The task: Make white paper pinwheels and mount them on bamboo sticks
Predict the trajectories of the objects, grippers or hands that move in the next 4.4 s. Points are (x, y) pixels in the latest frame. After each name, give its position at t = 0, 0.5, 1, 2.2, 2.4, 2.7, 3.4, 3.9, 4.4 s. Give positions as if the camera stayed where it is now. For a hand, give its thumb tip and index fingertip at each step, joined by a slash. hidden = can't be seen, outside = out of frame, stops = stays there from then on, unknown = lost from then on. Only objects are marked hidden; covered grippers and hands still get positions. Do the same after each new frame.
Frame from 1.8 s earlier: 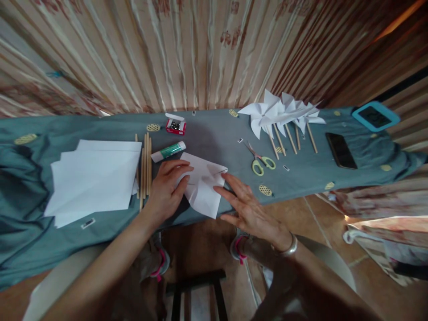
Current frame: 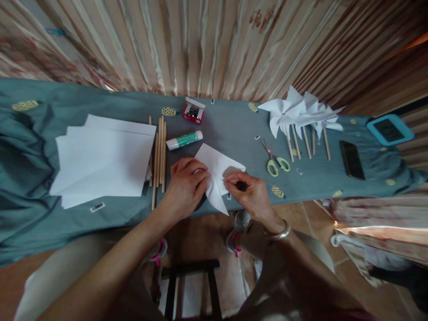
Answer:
white paper pinwheel: (213, 177) (213, 177) (213, 175) (215, 175) (214, 174) (212, 171) (222, 185) stops
left hand: (209, 179)/(213, 180) (209, 179)/(213, 182) (219, 192)/(222, 185) (221, 185)/(219, 184) (221, 185)/(220, 185) (219, 182)/(219, 183) (209, 183)/(213, 155) (214, 183)/(226, 170) (210, 178)/(218, 174)
right hand: (227, 183)/(224, 182) (226, 181)/(223, 181) (226, 182)/(223, 182) (226, 182)/(223, 181) (231, 171)/(230, 161) (230, 160)/(228, 152) (251, 194)/(243, 186) (257, 205)/(244, 185) (241, 207)/(233, 207)

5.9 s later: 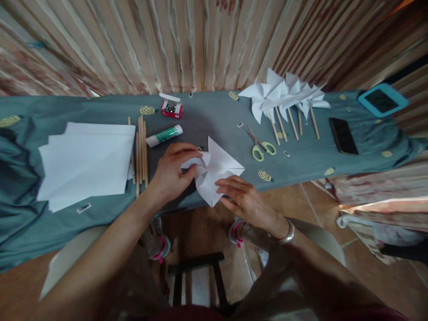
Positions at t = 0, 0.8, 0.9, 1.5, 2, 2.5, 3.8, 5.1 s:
left hand: (196, 164)/(203, 157) (194, 164)/(204, 161) (194, 164)/(205, 163) (196, 166)/(207, 164) (203, 168)/(210, 167) (211, 179)/(215, 175) (211, 175)/(214, 177) (196, 164)/(183, 133)
right hand: (222, 197)/(215, 194) (220, 179)/(219, 174) (219, 179)/(219, 178) (218, 178)/(215, 174) (217, 178)/(213, 175) (217, 178)/(213, 175) (229, 162)/(224, 155) (228, 188)/(225, 175)

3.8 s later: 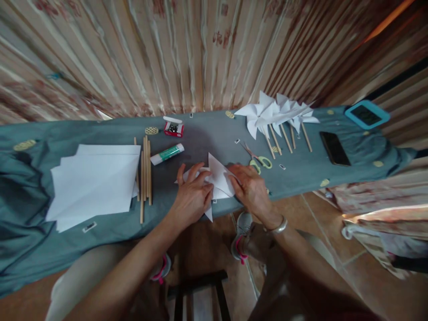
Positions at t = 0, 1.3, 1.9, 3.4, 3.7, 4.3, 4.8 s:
left hand: (212, 190)/(215, 192) (198, 181)/(186, 152) (206, 196)/(203, 162) (209, 194)/(213, 184) (209, 195)/(213, 185) (211, 194)/(213, 184) (213, 188)/(212, 187)
right hand: (229, 177)/(223, 170) (229, 203)/(226, 190) (220, 210)/(213, 203) (219, 189)/(217, 183) (220, 189)/(217, 184) (219, 189)/(217, 184) (237, 176)/(236, 172)

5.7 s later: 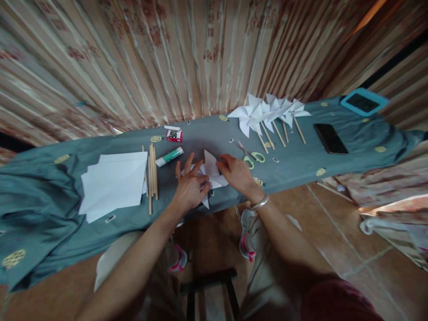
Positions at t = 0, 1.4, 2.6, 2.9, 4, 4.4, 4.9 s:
small metal thumbtack: hidden hidden hidden hidden (168, 139) (186, 156) (206, 157)
left hand: (208, 183)/(210, 182) (198, 167)/(197, 154) (161, 151)/(166, 150) (156, 150)/(161, 147) (156, 150)/(160, 147) (184, 156)/(184, 155) (206, 160)/(205, 155)
right hand: (219, 163)/(219, 157) (219, 154)/(222, 146) (179, 142)/(177, 144) (171, 136)/(172, 138) (168, 139)/(169, 145) (188, 156)/(188, 160) (207, 159)/(204, 158)

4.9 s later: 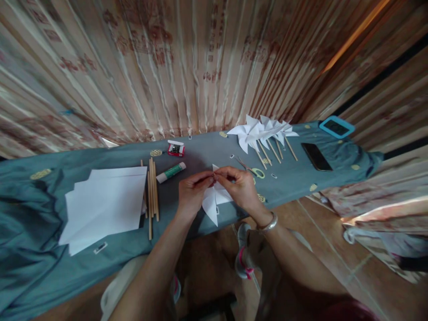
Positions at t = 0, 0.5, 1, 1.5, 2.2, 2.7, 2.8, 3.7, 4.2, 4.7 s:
white paper pinwheel: (215, 191) (214, 190) (213, 190) (213, 188) (212, 176) (216, 177) (215, 176) (209, 174) stops
small metal thumbtack: (214, 175) (227, 172) (223, 184) (223, 179) (226, 174) (230, 175) (232, 174) (220, 180) stops
left hand: (215, 177)/(214, 173) (210, 185)/(207, 178) (205, 197)/(196, 189) (210, 195)/(197, 184) (214, 191)/(198, 168) (225, 186)/(221, 179) (224, 185)/(220, 179) (220, 181)/(215, 178) stops
right hand: (215, 176)/(212, 176) (229, 172)/(227, 175) (222, 185)/(223, 185) (223, 182)/(223, 180) (226, 177)/(226, 175) (234, 176)/(232, 174) (235, 175)/(234, 172) (222, 180)/(220, 181) stops

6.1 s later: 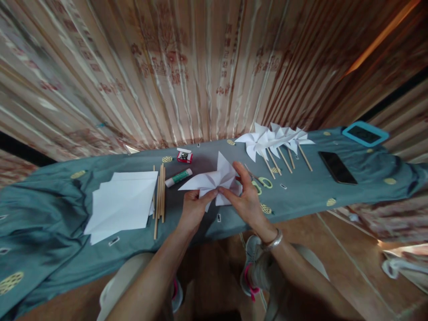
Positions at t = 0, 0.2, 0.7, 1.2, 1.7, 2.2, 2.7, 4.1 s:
white paper pinwheel: (217, 183) (217, 184) (216, 185) (218, 187) (219, 188) (218, 191) (217, 192) (197, 196)
small metal thumbtack: (218, 188) (218, 189) (217, 191) (218, 190) (218, 192) (218, 193) (218, 192) (197, 196)
left hand: (220, 191)/(217, 190) (220, 192)/(217, 192) (218, 192)/(217, 192) (219, 193)/(214, 192) (219, 193)/(215, 192) (222, 199)/(217, 194) (218, 201)/(216, 195) (197, 205)/(194, 194)
right hand: (221, 188)/(232, 166) (220, 189)/(232, 165) (220, 190)/(225, 172) (219, 191)/(224, 176) (220, 191)/(224, 177) (219, 192)/(224, 179) (219, 192)/(223, 181) (197, 197)/(202, 184)

